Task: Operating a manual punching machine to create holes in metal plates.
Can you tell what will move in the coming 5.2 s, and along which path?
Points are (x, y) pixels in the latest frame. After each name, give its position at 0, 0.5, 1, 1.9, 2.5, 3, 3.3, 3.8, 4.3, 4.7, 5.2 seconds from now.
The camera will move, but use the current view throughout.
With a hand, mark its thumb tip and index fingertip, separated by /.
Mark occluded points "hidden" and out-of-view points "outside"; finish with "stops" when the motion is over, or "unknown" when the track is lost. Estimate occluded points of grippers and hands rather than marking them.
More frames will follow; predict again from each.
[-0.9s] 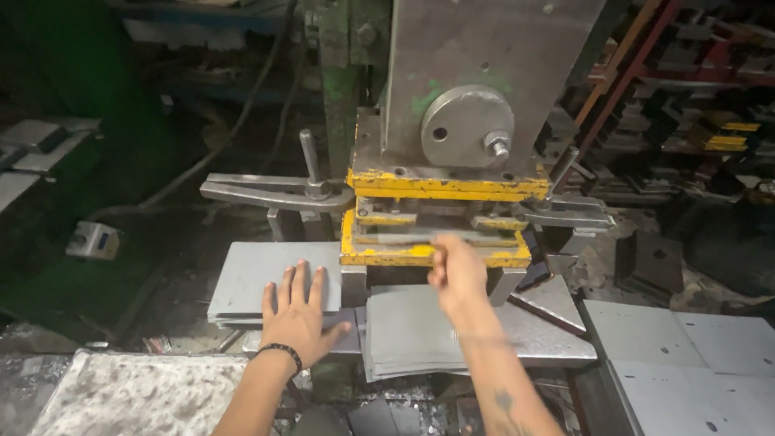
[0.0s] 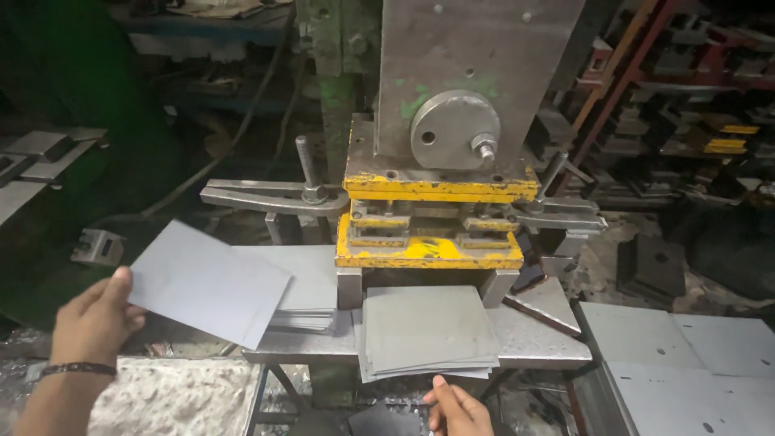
grey metal plate: (206, 285) (450, 274) (439, 238) (438, 236) (439, 236) (437, 237) (440, 236) (439, 239) (440, 326) (426, 330) (426, 330)
grey metal plate: (297, 276) (297, 276) (297, 276) (297, 276) (297, 276) (277, 273) (275, 272) (229, 300) (308, 292) (441, 263) (437, 239)
left hand: (130, 274)/(138, 286) (374, 286)/(383, 287) (307, 255)/(311, 254) (221, 289)/(217, 298) (213, 294)/(208, 305) (209, 283)/(212, 295) (204, 282)/(203, 298) (146, 320)/(157, 329) (224, 302)/(238, 303) (374, 284)/(384, 286) (279, 263)/(292, 263)
right hand: (438, 380)/(430, 403) (440, 323)/(430, 314) (429, 234)/(428, 237) (436, 231)/(431, 240) (440, 232)/(437, 236) (442, 232)/(436, 234) (441, 230)/(435, 231) (443, 244)/(443, 252) (447, 365)/(439, 379) (442, 298)/(433, 305) (430, 236)/(429, 237)

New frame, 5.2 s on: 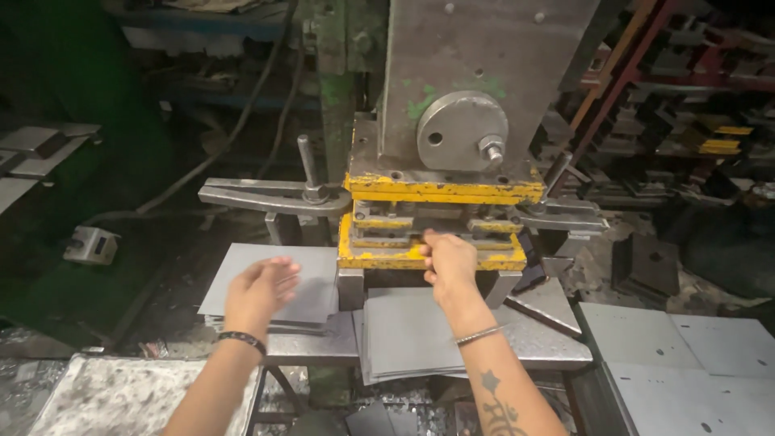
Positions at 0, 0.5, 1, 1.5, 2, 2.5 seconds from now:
grey metal plate: (434, 240) (438, 237) (436, 241) (436, 237) (434, 254) (422, 347)
grey metal plate: (272, 282) (272, 282) (267, 282) (247, 271) (237, 282) (444, 283)
left hand: (274, 263)/(287, 264) (213, 295)/(202, 297) (200, 290)/(201, 307) (165, 272)/(172, 283) (152, 296)/(167, 303) (363, 296)/(375, 299)
right hand: (426, 237)/(425, 238) (432, 232)/(429, 245) (431, 235)/(427, 247) (438, 230)/(436, 232) (439, 275)/(436, 285) (438, 335)/(427, 335)

